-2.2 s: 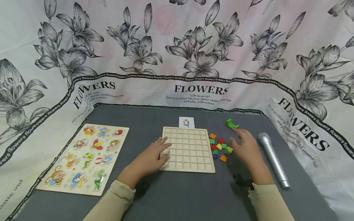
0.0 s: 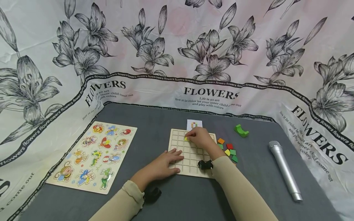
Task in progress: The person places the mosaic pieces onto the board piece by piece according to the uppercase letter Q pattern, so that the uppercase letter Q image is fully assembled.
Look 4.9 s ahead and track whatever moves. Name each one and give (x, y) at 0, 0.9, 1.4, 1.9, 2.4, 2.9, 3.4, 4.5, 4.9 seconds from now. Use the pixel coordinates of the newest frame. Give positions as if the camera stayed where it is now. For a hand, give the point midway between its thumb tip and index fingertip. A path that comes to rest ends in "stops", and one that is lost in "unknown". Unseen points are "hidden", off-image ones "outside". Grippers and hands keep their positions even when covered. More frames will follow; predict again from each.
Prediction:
red square tile: (230, 146) (229, 146) (229, 147) (227, 142) (194, 137) stops
right hand: (189, 137) (219, 132) (231, 146) (229, 142) (197, 135) (196, 137) (214, 134) (229, 152) (228, 147)

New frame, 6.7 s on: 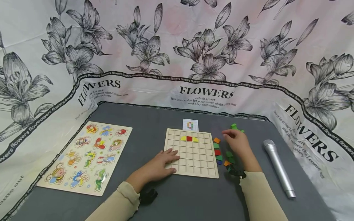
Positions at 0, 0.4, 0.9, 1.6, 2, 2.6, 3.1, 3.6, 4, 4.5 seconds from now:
green square tile: (229, 153) (229, 153) (228, 154) (215, 145) (195, 143) stops
right hand: (224, 133) (231, 148) (230, 153) (218, 143) (199, 141) (199, 143) (224, 139) (222, 146) (220, 145) (220, 139)

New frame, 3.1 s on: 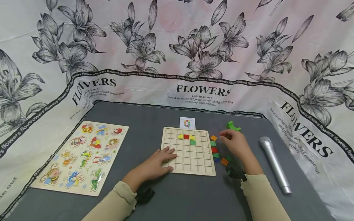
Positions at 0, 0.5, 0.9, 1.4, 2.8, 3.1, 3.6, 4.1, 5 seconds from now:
green square tile: (213, 144) (213, 144) (212, 143) (213, 139) (193, 148) stops
orange square tile: (213, 138) (213, 138) (213, 138) hidden hidden (213, 138) (219, 140) (191, 137) (179, 141)
right hand: (221, 136) (219, 144) (217, 143) (217, 137) (208, 135) (216, 136) (220, 139) (196, 134) (183, 140)

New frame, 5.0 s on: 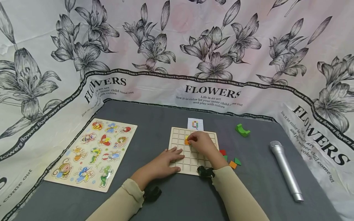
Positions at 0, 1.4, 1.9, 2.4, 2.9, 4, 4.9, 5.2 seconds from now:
orange square tile: (233, 165) (232, 159) (188, 145) (187, 147) stops
green quarter-circle tile: (237, 161) (237, 161) (237, 161) (237, 161) (237, 161) (243, 164) (205, 149) (200, 150)
right hand: (190, 141) (232, 158) (192, 143) (190, 147) (196, 140) (242, 163) (207, 150) (190, 153)

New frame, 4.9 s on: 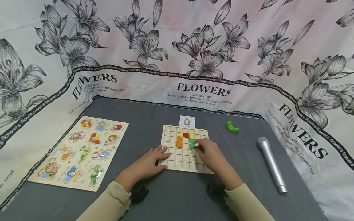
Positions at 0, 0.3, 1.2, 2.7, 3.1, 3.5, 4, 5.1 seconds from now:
green quarter-circle tile: (197, 145) (192, 147) (178, 151) stops
red square tile: (213, 149) (213, 149) (213, 149) (213, 149) (213, 148) (215, 145) (187, 149) (186, 151)
right hand: (199, 147) (181, 150) (182, 153) (216, 143) (215, 148) (216, 144) (190, 147) (206, 141)

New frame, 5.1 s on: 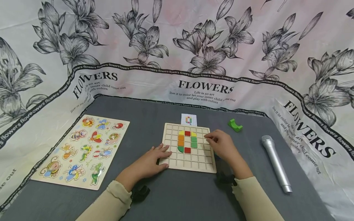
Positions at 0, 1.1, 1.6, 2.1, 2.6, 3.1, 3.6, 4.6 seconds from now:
green quarter-circle tile: hidden (217, 155) (204, 149) (198, 151) (197, 151) (194, 151) stops
right hand: (208, 139) (219, 155) (209, 148) (200, 148) (201, 149) (196, 151) (201, 146) (221, 161)

